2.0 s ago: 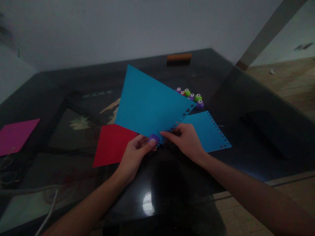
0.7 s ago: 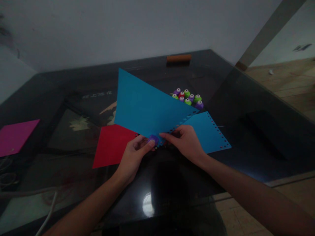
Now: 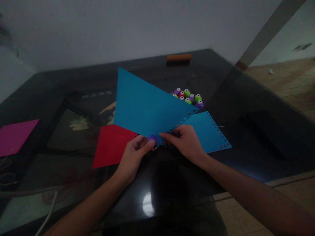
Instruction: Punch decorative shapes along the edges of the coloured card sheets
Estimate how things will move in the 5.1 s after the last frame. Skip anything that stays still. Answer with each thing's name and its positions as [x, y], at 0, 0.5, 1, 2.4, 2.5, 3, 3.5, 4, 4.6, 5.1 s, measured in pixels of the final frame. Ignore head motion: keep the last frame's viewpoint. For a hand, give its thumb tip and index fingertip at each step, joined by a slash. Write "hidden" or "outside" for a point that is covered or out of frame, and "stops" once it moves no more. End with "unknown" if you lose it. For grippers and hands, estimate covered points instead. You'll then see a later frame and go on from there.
blue card sheet with punched edge: [147, 109] [147, 109] [146, 108] [151, 104] [151, 105] [154, 105] [156, 106] [155, 105] [153, 107] [177, 152]
left hand: [156, 140]/[156, 136] [156, 140]/[156, 136] [155, 140]/[157, 134] [155, 141]/[157, 134] [155, 141]/[157, 135] [156, 139]/[157, 134] [158, 139]/[157, 133] [158, 140]/[156, 133] [159, 142]/[155, 135] [152, 142]/[151, 130]
right hand: [159, 134]/[165, 142] [159, 134]/[165, 142] [159, 134]/[164, 142] [158, 135]/[165, 141] [158, 135]/[165, 141] [159, 133]/[165, 141] [160, 132]/[166, 142] [159, 133]/[165, 141] [159, 133]/[164, 138] [165, 136]/[160, 138]

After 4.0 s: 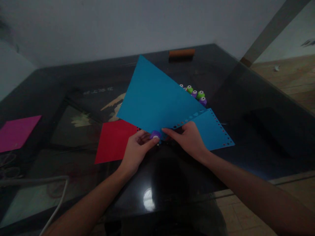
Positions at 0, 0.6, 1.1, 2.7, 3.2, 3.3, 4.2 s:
blue card sheet with punched edge: [157, 102] [156, 104] [179, 149] hidden [165, 103] [166, 103] [156, 116]
purple craft punch: [156, 136] [156, 137] [154, 131] hidden [157, 136] [156, 136] [152, 147]
left hand: [160, 137]/[158, 130] [161, 139]/[157, 132] [154, 138]/[153, 127] [158, 142]/[154, 139] [161, 141]/[154, 131] [160, 141]/[152, 128] [150, 153]/[147, 145]
right hand: [162, 130]/[167, 138] [161, 130]/[167, 135] [167, 133]/[163, 134] unknown

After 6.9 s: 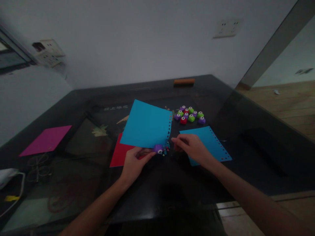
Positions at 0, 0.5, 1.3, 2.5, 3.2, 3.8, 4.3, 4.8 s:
blue card sheet with punched edge: [148, 126] [161, 145] [158, 143] [157, 143] [145, 129] [153, 134] [156, 138] [157, 138]
purple craft punch: [159, 149] [185, 147] [179, 154] [180, 154] [185, 149] [209, 100] [195, 104] [193, 105]
left hand: [155, 152]/[152, 152] [171, 167]/[165, 155] [158, 154]/[151, 166] [157, 155]/[153, 165] [144, 137]/[144, 130] [149, 141]/[148, 136] stops
right hand: [169, 140]/[174, 149] [180, 150]/[183, 143] [178, 157]/[177, 151] [178, 159]/[178, 151] [184, 153]/[182, 145] [207, 104]/[207, 98] [194, 107]/[193, 104] [193, 107]/[190, 105]

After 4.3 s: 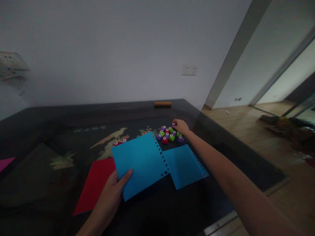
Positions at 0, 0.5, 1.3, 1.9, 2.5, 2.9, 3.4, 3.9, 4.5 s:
blue card sheet with punched edge: [139, 163] [140, 163] [144, 167] [143, 165] [148, 169] [151, 171] [157, 168] [181, 150] [186, 163]
left hand: [133, 167]/[132, 162] [132, 168]/[131, 162] [137, 171]/[137, 165] [134, 168]/[134, 163] [141, 171]/[141, 168] [145, 174]/[145, 172] [148, 174]/[147, 170] [159, 172]/[163, 171] [168, 184]/[173, 173]
right hand: [173, 127]/[172, 124] [172, 127]/[170, 125] [178, 126]/[175, 125] [171, 125]/[170, 124] [171, 157]/[167, 159] [167, 166]/[170, 163] [171, 164]/[175, 162] [194, 149]/[192, 147] [194, 156]/[193, 151]

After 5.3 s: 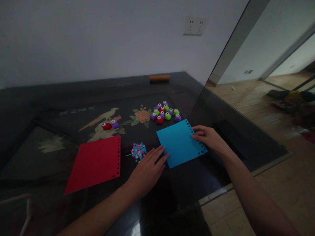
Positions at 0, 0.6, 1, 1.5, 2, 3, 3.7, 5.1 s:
red card sheet with punched edge: [96, 163] [96, 163] [96, 163] [96, 163] [96, 163] [96, 163] [92, 159] [97, 140]
left hand: [161, 165]/[170, 155] [162, 165]/[169, 153] [158, 164]/[168, 154] [80, 141]/[85, 138] [85, 145]/[91, 141] [97, 153]/[95, 140] [87, 145]/[82, 137] [99, 154]/[102, 148]
right hand: [190, 137]/[190, 131] [195, 131]/[194, 127] [196, 129]/[195, 127] [195, 129]/[195, 127] [166, 124]/[164, 122] [117, 146]/[115, 137] [112, 141]/[115, 142] [114, 119]/[118, 120]

